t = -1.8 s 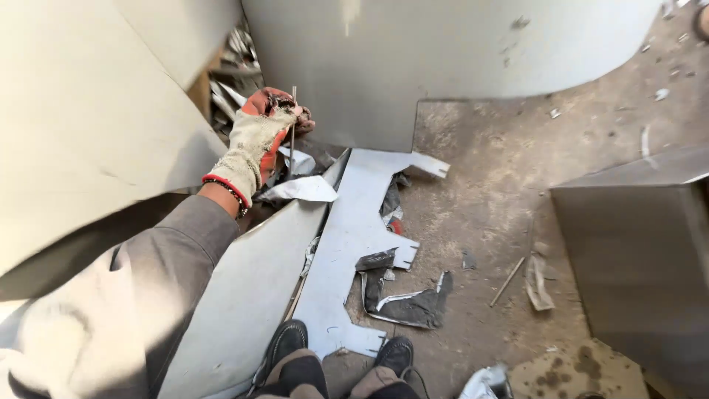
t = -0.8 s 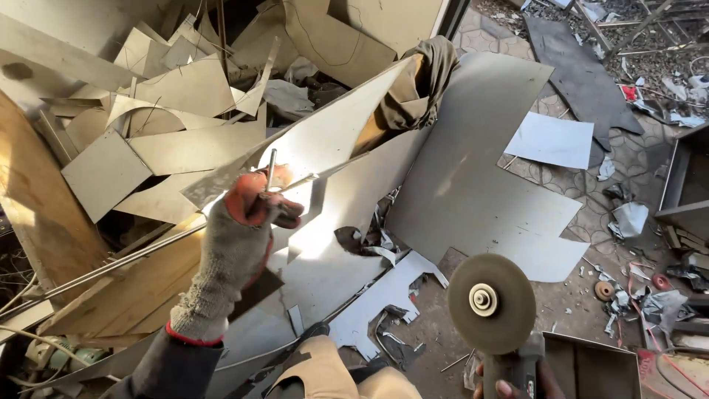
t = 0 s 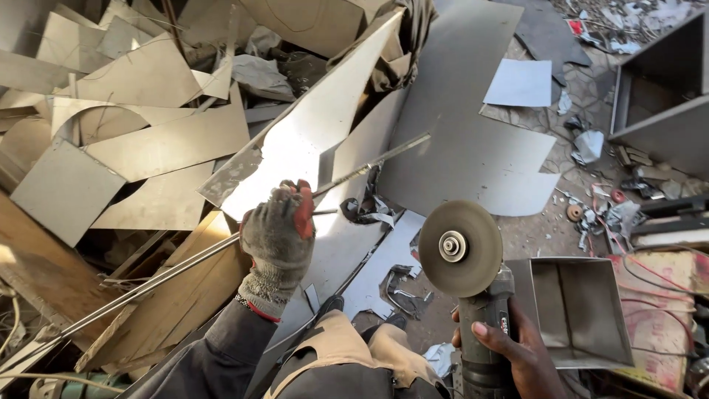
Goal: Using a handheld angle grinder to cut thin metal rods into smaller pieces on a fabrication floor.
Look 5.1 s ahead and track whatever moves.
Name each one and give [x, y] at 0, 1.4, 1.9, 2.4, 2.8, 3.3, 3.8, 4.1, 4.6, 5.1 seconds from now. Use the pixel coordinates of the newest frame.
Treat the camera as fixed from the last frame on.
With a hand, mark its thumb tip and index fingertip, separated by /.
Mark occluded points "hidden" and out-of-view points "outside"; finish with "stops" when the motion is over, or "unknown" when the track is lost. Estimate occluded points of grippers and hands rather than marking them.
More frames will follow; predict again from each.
angle grinder: [479, 299] [415, 298] [379, 288] [372, 288] [374, 282] [432, 282] [479, 312] [455, 324] [451, 329] [447, 331]
short metal rod: [290, 202] [209, 239] [223, 241] [217, 239] [218, 240] [216, 257] [188, 257] [273, 199] [323, 196] [315, 218]
long thin metal rod: [211, 252] [211, 245] [213, 248] [208, 248] [209, 249] [196, 273] [173, 297] [173, 297] [224, 266] [210, 282]
left hand: [305, 189]/[307, 187] [219, 253]/[229, 233] [227, 243]/[232, 235] [224, 242]/[229, 233] [222, 241]/[227, 234] [220, 270]/[226, 253] [201, 251]/[213, 226] [261, 222]/[272, 210] [296, 202]/[315, 203] [304, 234]/[318, 231]
right hand: [479, 327]/[470, 305] [412, 294]/[401, 265] [376, 280]/[367, 256] [370, 282]/[359, 259] [373, 277]/[364, 254] [434, 278]/[413, 249] [487, 313]/[464, 274] [459, 322]/[438, 292] [453, 329]/[433, 301] [447, 331]/[432, 300]

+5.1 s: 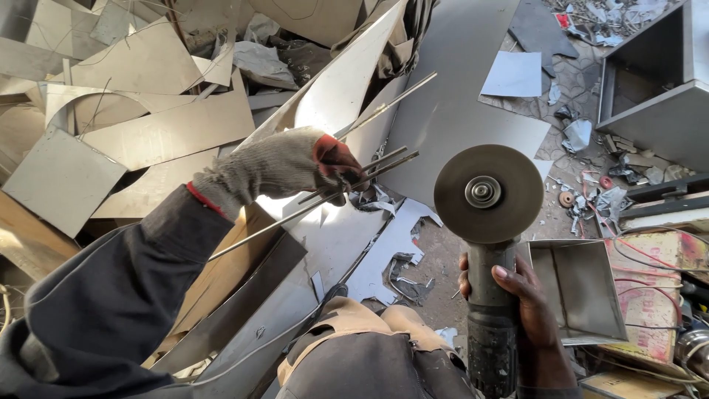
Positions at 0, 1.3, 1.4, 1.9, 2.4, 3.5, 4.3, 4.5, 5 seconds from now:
angle grinder: [491, 273] [483, 273] [484, 273] [499, 267] [505, 254] [480, 229] [454, 269] [433, 268] [418, 264]
long thin metal rod: [266, 229] [291, 206] [292, 206] [280, 215] [277, 218] [269, 218] [269, 221] [261, 223] [259, 226]
left hand: [351, 185]/[361, 184] [360, 177]/[360, 171] [359, 172]/[364, 166] [354, 170]/[363, 168] [354, 178]/[364, 172] [355, 176]/[361, 182] [358, 177]/[359, 175] [359, 178]/[358, 176] [359, 185]/[360, 180]
right hand: [493, 270]/[472, 248] [485, 272]/[465, 254] [485, 271]/[466, 255] [487, 277]/[489, 233] [487, 269]/[497, 206] [461, 247]/[476, 167] [436, 294]/[464, 214] [415, 293]/[442, 218] [400, 286]/[424, 208]

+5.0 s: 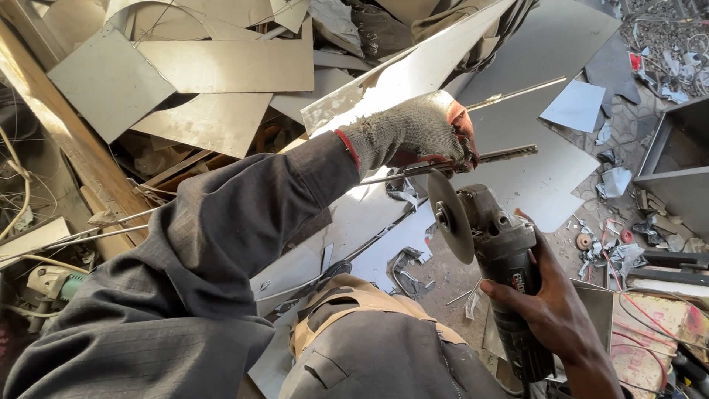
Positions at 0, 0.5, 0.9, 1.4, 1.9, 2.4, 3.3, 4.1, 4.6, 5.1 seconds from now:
angle grinder: [504, 266] [501, 266] [481, 266] [479, 266] [495, 283] [505, 299] [462, 318] [456, 310] [449, 310] [445, 308]
short metal rod: [474, 160] [473, 160] [472, 162] [470, 162] [467, 122] [317, 172] [307, 185] [304, 190] stops
long thin metal rod: [368, 182] [367, 182] [371, 182] [370, 182] [356, 171] [288, 177] [294, 175] [288, 179] stops
left hand: [471, 169]/[472, 164] [466, 166]/[470, 168] [462, 167]/[466, 167] [470, 168]/[470, 168] [452, 126]/[430, 101] [312, 193]/[319, 190] [296, 210]/[311, 206] [291, 221]/[306, 213] stops
right hand: [485, 284]/[520, 211] [482, 282]/[515, 212] [464, 286]/[501, 215] [460, 284]/[493, 213] [477, 297]/[490, 250] [482, 310]/[513, 222] [434, 325]/[476, 237] [431, 317]/[457, 247] [423, 315]/[451, 258] [418, 314]/[447, 258]

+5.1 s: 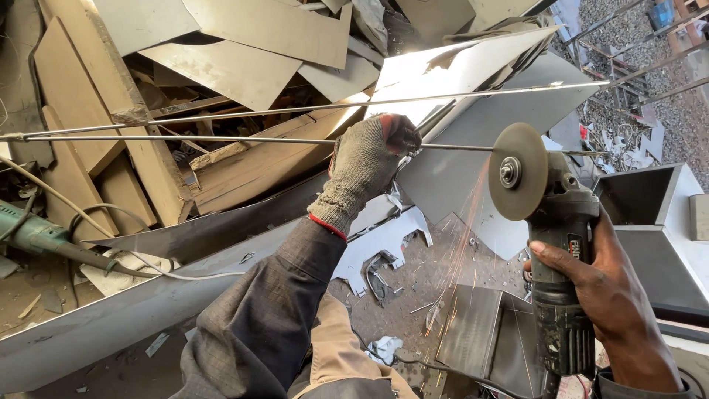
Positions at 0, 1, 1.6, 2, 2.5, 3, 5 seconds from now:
angle grinder: [557, 244] [557, 241] [557, 243] [554, 277] [574, 347] [579, 373] hidden
short metal rod: [423, 125] [426, 133] [427, 131] [427, 121] [402, 157] [440, 241] hidden
long thin metal rod: [316, 142] [313, 142] [303, 144] [285, 140] [483, 120] stops
left hand: [397, 147]/[419, 142] [397, 155]/[419, 151] [400, 157]/[423, 152] [408, 146]/[425, 139] [384, 180]/[404, 171] [424, 254]/[435, 256] [266, 286]/[259, 290]
right hand: [534, 245]/[556, 203] [536, 244]/[562, 199] [537, 245]/[567, 195] [536, 278]/[554, 236] [564, 335]/[579, 316] [571, 365]/[579, 356] unknown

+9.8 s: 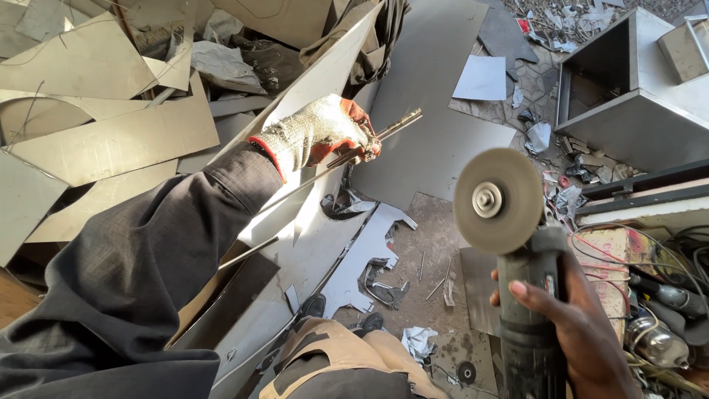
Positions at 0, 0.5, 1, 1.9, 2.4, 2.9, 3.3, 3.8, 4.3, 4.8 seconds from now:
angle grinder: [526, 277] [503, 206] [496, 196] [442, 245] [436, 232] [433, 229] [431, 230] [422, 241] [412, 238] [421, 248]
left hand: [378, 149]/[368, 130] [364, 131]/[355, 125] [360, 132]/[349, 127] [367, 145]/[355, 126] [374, 159]/[351, 129] [373, 156]/[352, 129] [368, 150]/[358, 131] [369, 143]/[357, 128] [376, 149]/[360, 129] [365, 138]/[360, 125]
right hand: [513, 282]/[515, 242] [484, 219]/[502, 138] [474, 203]/[490, 125] [431, 260]/[450, 183] [421, 250]/[439, 174] [419, 248]/[436, 172] [416, 249]/[434, 173] [406, 259]/[427, 184] [397, 256]/[417, 182] [408, 269]/[427, 195]

